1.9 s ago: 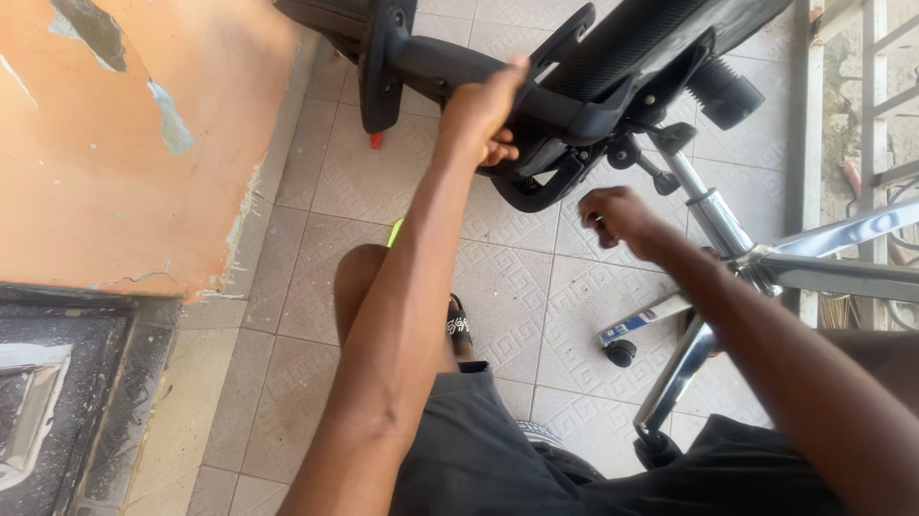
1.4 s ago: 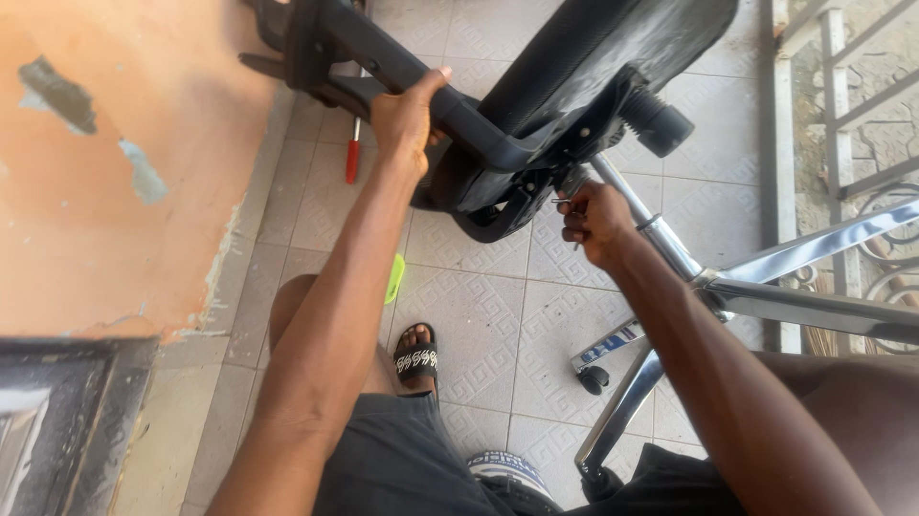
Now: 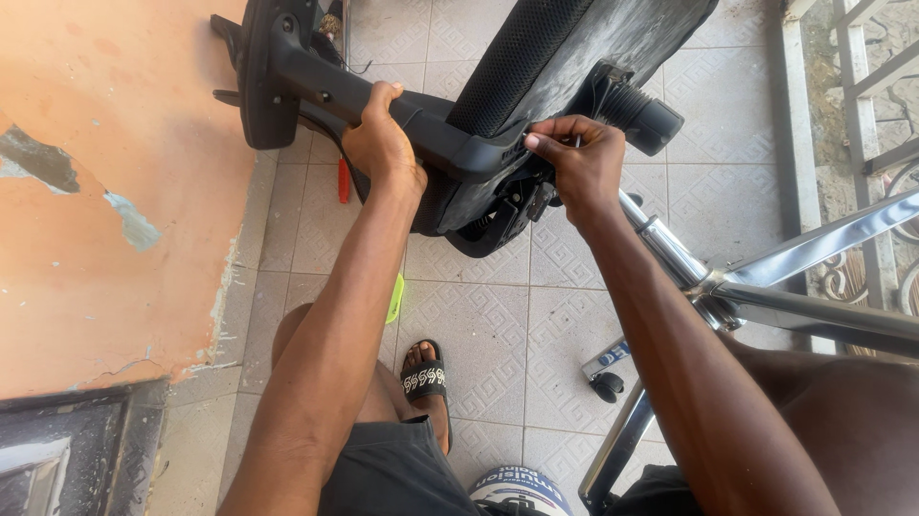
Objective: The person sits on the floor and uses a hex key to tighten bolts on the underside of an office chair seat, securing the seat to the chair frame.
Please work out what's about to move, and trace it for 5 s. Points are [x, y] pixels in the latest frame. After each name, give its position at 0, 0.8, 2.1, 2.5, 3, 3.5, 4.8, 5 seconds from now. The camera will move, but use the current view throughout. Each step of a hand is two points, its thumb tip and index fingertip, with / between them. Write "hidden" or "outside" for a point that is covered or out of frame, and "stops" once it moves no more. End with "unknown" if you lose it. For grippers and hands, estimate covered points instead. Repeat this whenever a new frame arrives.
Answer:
silver L-shaped hex key: [577, 143] [580, 149] [568, 144] [569, 161] [572, 182] [574, 202] hidden hidden
left hand: [396, 88]/[385, 91] [396, 80]/[372, 88] [411, 85]/[376, 94] [527, 183]/[462, 88] [528, 152]/[461, 103] [525, 143]/[464, 95] [508, 160]/[513, 127] [510, 156]/[440, 78]
right hand: [527, 140]/[534, 132] [534, 149]/[537, 138] [532, 137]/[536, 141] [529, 139]/[540, 150] [525, 140]/[538, 151] [527, 135]/[542, 153] [533, 126]/[530, 150] [532, 131]/[542, 141]

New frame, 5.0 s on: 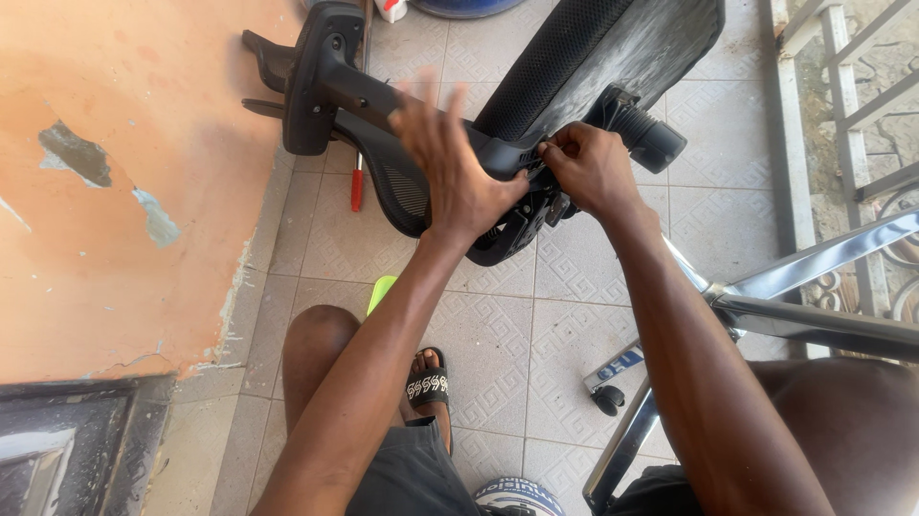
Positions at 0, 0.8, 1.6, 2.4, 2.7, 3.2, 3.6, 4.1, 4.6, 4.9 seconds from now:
silver L-shaped hex key: hidden hidden [572, 162] [557, 171] [561, 159] [549, 165] [550, 165] [544, 164] [559, 162] [559, 164]
black plastic chair armrest: [393, 110] [385, 108] [380, 108] [377, 111] [379, 110] [376, 108] stops
left hand: [525, 167]/[466, 93] [444, 124]/[398, 112] [442, 124]/[424, 105] [439, 124]/[429, 108] [442, 126]/[433, 111] [441, 128]/[426, 110] [442, 131]/[416, 108] [440, 124]/[419, 104] stops
right hand: [545, 145]/[554, 155] [566, 130]/[560, 135] [578, 146]/[579, 148] [584, 171]/[582, 175] [585, 165]/[583, 169] [570, 177]/[567, 176] [577, 173]/[563, 175] [528, 179]/[544, 158] [592, 142]/[556, 164] [594, 149]/[555, 159]

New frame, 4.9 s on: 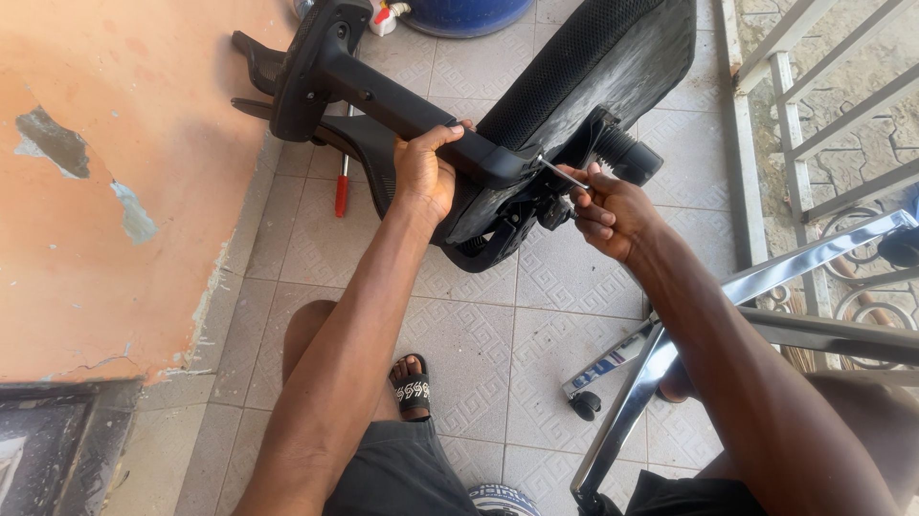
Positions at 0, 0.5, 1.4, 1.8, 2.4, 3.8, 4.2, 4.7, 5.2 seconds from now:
right hand: [598, 163]/[563, 170] [583, 183]/[570, 167] [577, 184]/[563, 178] [574, 178]/[566, 181] [567, 183]/[569, 176] [563, 176]/[563, 174] [571, 177]/[571, 173] [572, 164]/[583, 195] [575, 199]/[568, 190]

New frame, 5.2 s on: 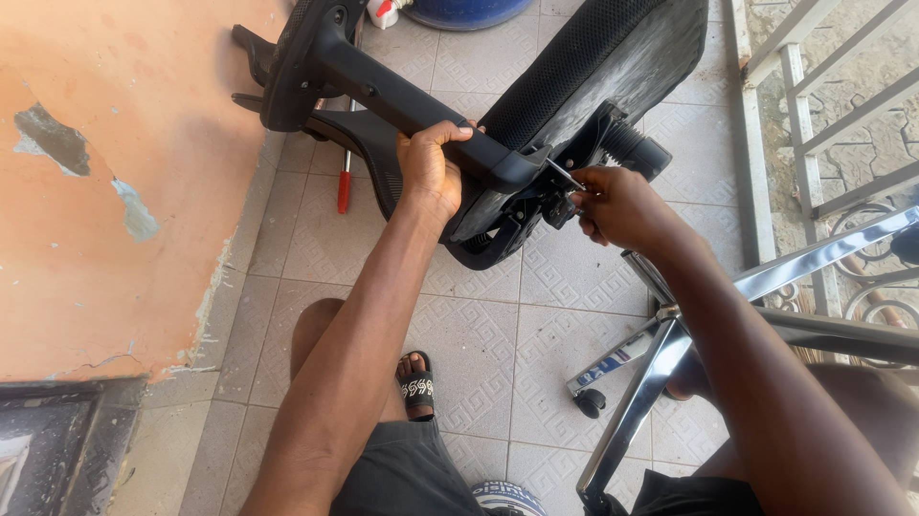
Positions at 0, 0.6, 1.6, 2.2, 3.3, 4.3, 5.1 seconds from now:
right hand: [575, 196]/[568, 187] [603, 159]/[582, 193] [586, 190]/[585, 203] [579, 188]/[579, 169] [595, 174]/[580, 165] [603, 167]/[591, 163] [579, 185]/[593, 184]

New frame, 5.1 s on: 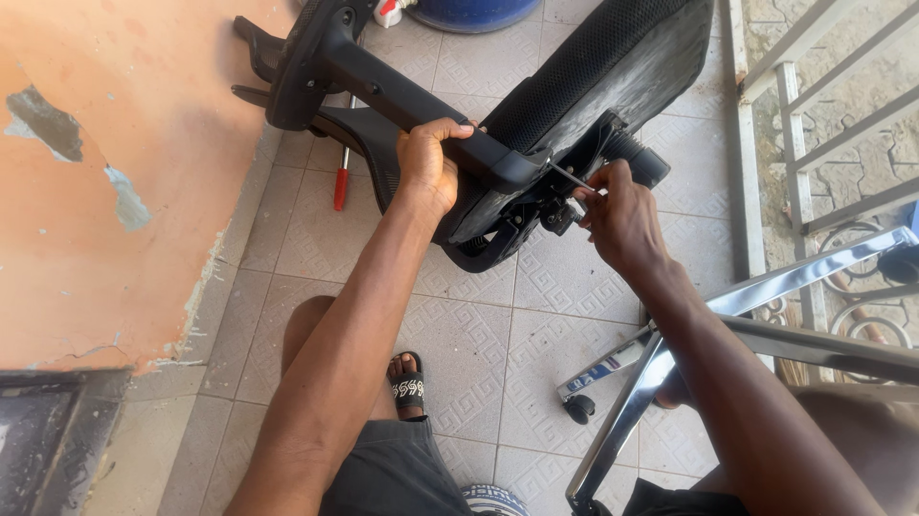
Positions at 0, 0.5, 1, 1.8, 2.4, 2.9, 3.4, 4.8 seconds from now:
right hand: [581, 187]/[595, 187] [585, 166]/[575, 174] [595, 168]/[571, 176] [582, 203]/[581, 203] [580, 179]/[572, 185] [594, 183]/[588, 170] [584, 201]/[580, 193] [589, 191]/[594, 185]

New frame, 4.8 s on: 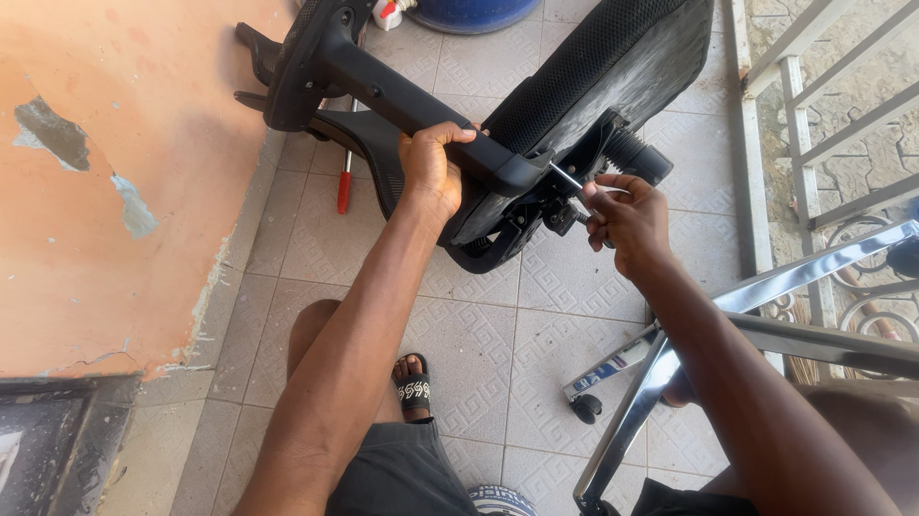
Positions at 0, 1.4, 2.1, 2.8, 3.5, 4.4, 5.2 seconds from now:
left hand: [469, 133]/[453, 114] [455, 133]/[451, 123] [459, 132]/[454, 124] [453, 128]/[449, 119] [455, 128]/[452, 119] [462, 129]/[372, 99] [549, 168]/[540, 152]
right hand: [591, 189]/[596, 183] [595, 177]/[582, 183] [594, 186]/[584, 198] [603, 176]/[578, 191] [586, 200]/[575, 187] [582, 185]/[582, 181] [577, 193]/[571, 186]

